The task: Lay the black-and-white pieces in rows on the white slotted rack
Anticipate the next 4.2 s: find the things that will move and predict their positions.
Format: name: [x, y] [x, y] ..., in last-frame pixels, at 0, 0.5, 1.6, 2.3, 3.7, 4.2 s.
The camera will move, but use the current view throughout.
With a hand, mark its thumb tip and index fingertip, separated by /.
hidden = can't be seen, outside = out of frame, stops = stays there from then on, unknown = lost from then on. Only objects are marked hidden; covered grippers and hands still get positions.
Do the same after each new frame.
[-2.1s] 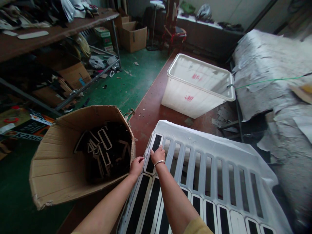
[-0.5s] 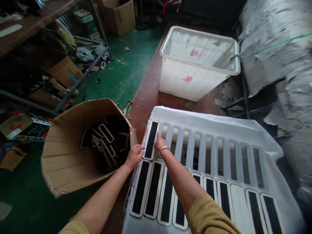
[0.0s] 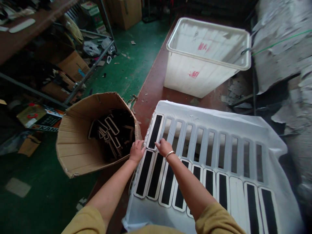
left hand: [144, 149]/[145, 143] [139, 179]/[138, 173] [140, 176]/[140, 177] [143, 187]/[140, 189] [137, 187]/[134, 194] [134, 183]/[131, 182]
right hand: [156, 144]/[159, 143] [144, 180]/[144, 176] [146, 174]/[149, 176] [149, 179]/[152, 180] [142, 172]/[147, 172] [145, 171]/[146, 162]

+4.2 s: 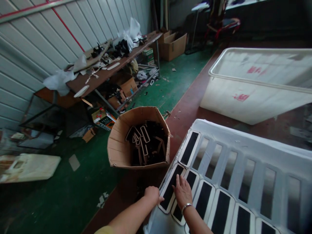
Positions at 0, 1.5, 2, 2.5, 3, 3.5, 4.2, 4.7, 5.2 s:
black piece with white rim: [172, 188] hidden [175, 182] stops
black piece with white rim: hidden hidden [135, 134] [145, 158] [211, 182] [217, 154] [214, 155] [206, 151] [202, 154]

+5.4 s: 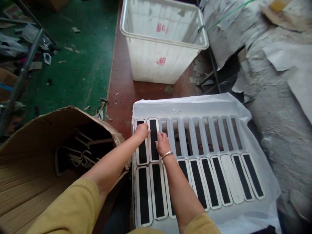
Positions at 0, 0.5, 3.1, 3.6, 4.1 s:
black piece with white rim: hidden hidden [100, 143] [87, 155] [158, 172]
left hand: [150, 131]/[148, 129] [153, 163]/[156, 146] [104, 147]/[103, 143] [69, 162]/[74, 156] [146, 167]/[147, 155]

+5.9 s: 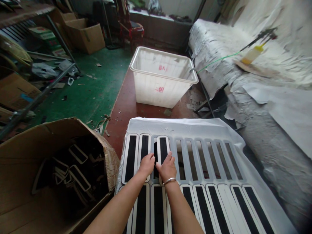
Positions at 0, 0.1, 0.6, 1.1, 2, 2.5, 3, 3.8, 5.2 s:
black piece with white rim: [163, 153] [160, 155] [157, 154] stops
black piece with white rim: hidden hidden hidden hidden hidden hidden [91, 175] [122, 192] [200, 159]
black piece with white rim: hidden hidden hidden hidden hidden hidden [95, 180] [99, 168] [178, 227]
left hand: [153, 157]/[155, 154] [150, 156]/[152, 152] [145, 160]/[146, 156] [150, 174]/[153, 165] [144, 170]/[146, 167] [95, 174]/[94, 173] [76, 188]/[81, 185] outside/[82, 206] [171, 199]/[171, 192]
right hand: [158, 161]/[170, 151] [155, 162]/[167, 152] [151, 158]/[164, 150] [155, 158]/[163, 150] [149, 152]/[153, 146] unknown

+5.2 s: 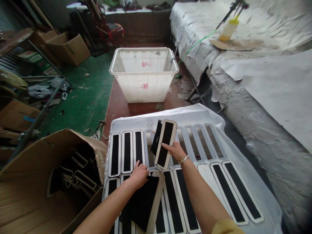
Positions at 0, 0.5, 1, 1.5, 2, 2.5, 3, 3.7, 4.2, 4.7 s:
black piece with white rim: [165, 144] [155, 155] [150, 148] [149, 147] [149, 146] [148, 146] [149, 147] [148, 147] [149, 145] [149, 145]
black piece with white rim: [146, 201] [146, 201] [146, 201] [146, 201] [146, 201] [146, 201] [146, 201] [146, 201] [140, 210] [161, 207]
left hand: [147, 181]/[148, 176] [150, 156]/[152, 154] [148, 155]/[148, 155] [146, 154]/[145, 155] [148, 163]/[147, 163] [148, 162]/[146, 162] [148, 163]/[146, 164] [148, 162]/[144, 161] [137, 195]/[132, 189] outside/[156, 228]
right hand: [161, 144]/[161, 144] [153, 154]/[152, 151] [151, 143]/[152, 144] [153, 146]/[153, 146] [154, 145]/[154, 146] [154, 144]/[154, 145] [154, 145]/[155, 146] [152, 146]/[154, 146] [152, 186]/[158, 191] unknown

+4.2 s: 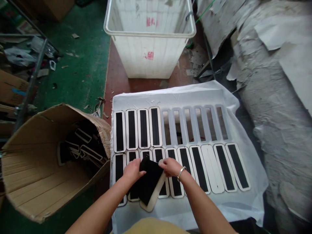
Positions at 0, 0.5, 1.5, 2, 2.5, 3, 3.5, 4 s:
black piece with white rim: [150, 183] [181, 187] [191, 123] [178, 123] [176, 127] [171, 124] stops
left hand: [144, 169]/[139, 164] [160, 204]/[169, 201] [171, 135]/[174, 130] [169, 139]/[169, 136] unknown

